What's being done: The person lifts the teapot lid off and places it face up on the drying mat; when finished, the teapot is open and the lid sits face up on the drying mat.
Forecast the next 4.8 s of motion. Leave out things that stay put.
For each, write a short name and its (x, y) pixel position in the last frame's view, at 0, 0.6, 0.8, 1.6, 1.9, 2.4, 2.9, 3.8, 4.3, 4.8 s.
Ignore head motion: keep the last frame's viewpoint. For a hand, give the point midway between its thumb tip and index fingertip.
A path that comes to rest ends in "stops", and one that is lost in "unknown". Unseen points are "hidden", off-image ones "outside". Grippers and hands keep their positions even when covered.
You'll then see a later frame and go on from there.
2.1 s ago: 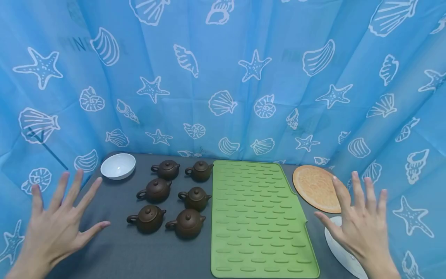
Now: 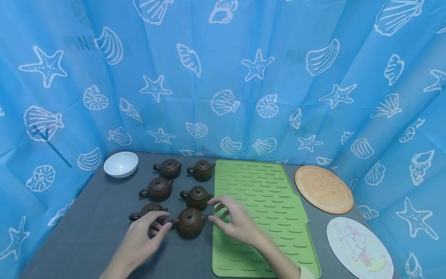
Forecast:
brown clay teapot lid: (190, 217) (190, 217) (189, 216) (191, 215) (199, 210) (216, 203) (222, 202) (227, 209) (227, 213) (227, 213)
right hand: (212, 211) (194, 214) (193, 216) (195, 214) (205, 210) (221, 199) (225, 199) (231, 208) (232, 211) (231, 212)

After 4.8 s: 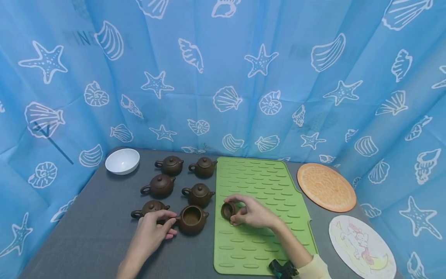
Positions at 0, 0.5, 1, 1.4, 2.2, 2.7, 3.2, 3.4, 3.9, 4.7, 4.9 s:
brown clay teapot lid: (200, 189) (200, 189) (200, 189) (200, 189) (199, 191) (199, 191) (200, 190) (204, 190) (216, 194) (235, 196) (239, 197)
left hand: (180, 219) (180, 219) (182, 213) (188, 199) (192, 188) stops
right hand: (233, 210) (231, 210) (230, 200) (219, 191) (203, 189) (202, 189) (204, 189) (208, 189) (221, 192) (238, 192) (240, 197)

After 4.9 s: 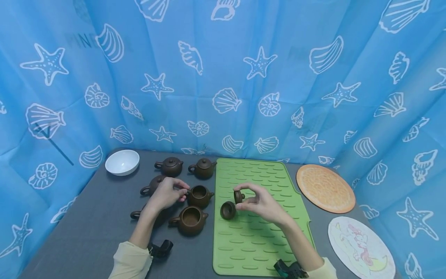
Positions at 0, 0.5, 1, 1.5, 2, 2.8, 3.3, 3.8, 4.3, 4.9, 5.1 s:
brown clay teapot lid: (238, 198) (246, 204) (247, 212) stops
left hand: (191, 190) (191, 190) (191, 189) (191, 189) (191, 190) (193, 182) (198, 171) (198, 165) stops
right hand: (239, 197) (249, 203) (251, 210) (249, 212) (248, 212) (240, 191) (222, 175) (211, 163) stops

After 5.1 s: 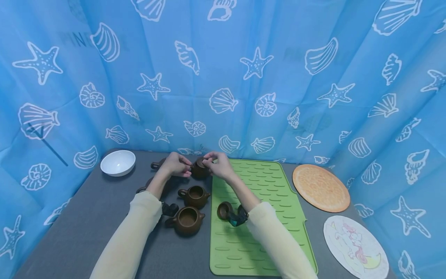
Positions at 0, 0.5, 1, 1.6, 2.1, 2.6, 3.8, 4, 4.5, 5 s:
brown clay teapot lid: (203, 163) (215, 167) (235, 177) (253, 189) (260, 204) (265, 212) stops
left hand: (195, 166) (194, 166) (195, 166) (195, 166) (195, 166) (195, 167) (194, 166) (193, 166) (190, 164) (180, 159)
right hand: (207, 160) (220, 165) (241, 173) (255, 187) (263, 204) (268, 211) (264, 212) (264, 210) (260, 200) (239, 186)

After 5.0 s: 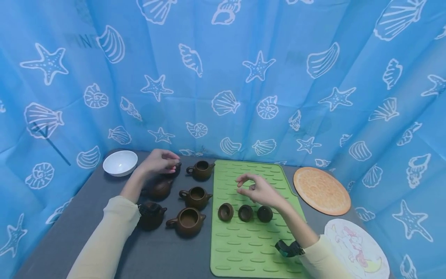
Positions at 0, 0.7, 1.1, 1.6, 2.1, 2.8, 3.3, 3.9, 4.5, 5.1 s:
brown clay teapot lid: hidden (169, 163) (169, 163) (168, 163) (168, 163) (174, 159) (198, 159) (220, 168) (227, 181) (227, 188)
left hand: (182, 160) (166, 158) (158, 163) stops
right hand: (240, 187) (203, 171) (187, 163) (176, 161) (172, 162) (179, 157) (202, 157) (223, 163) (229, 182) (230, 188)

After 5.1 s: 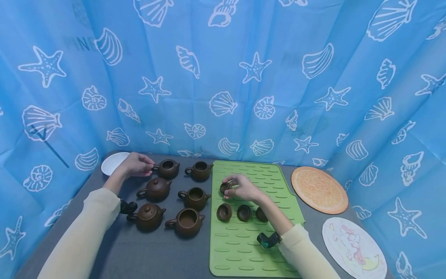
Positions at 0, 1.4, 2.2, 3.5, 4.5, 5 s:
brown clay teapot lid: (157, 184) (157, 184) (157, 184) (156, 184) (157, 184) (175, 186)
left hand: (157, 165) (156, 165) (151, 176) (144, 190) stops
right hand: (228, 188) (224, 191) (217, 182) (163, 178) (161, 181) (180, 183)

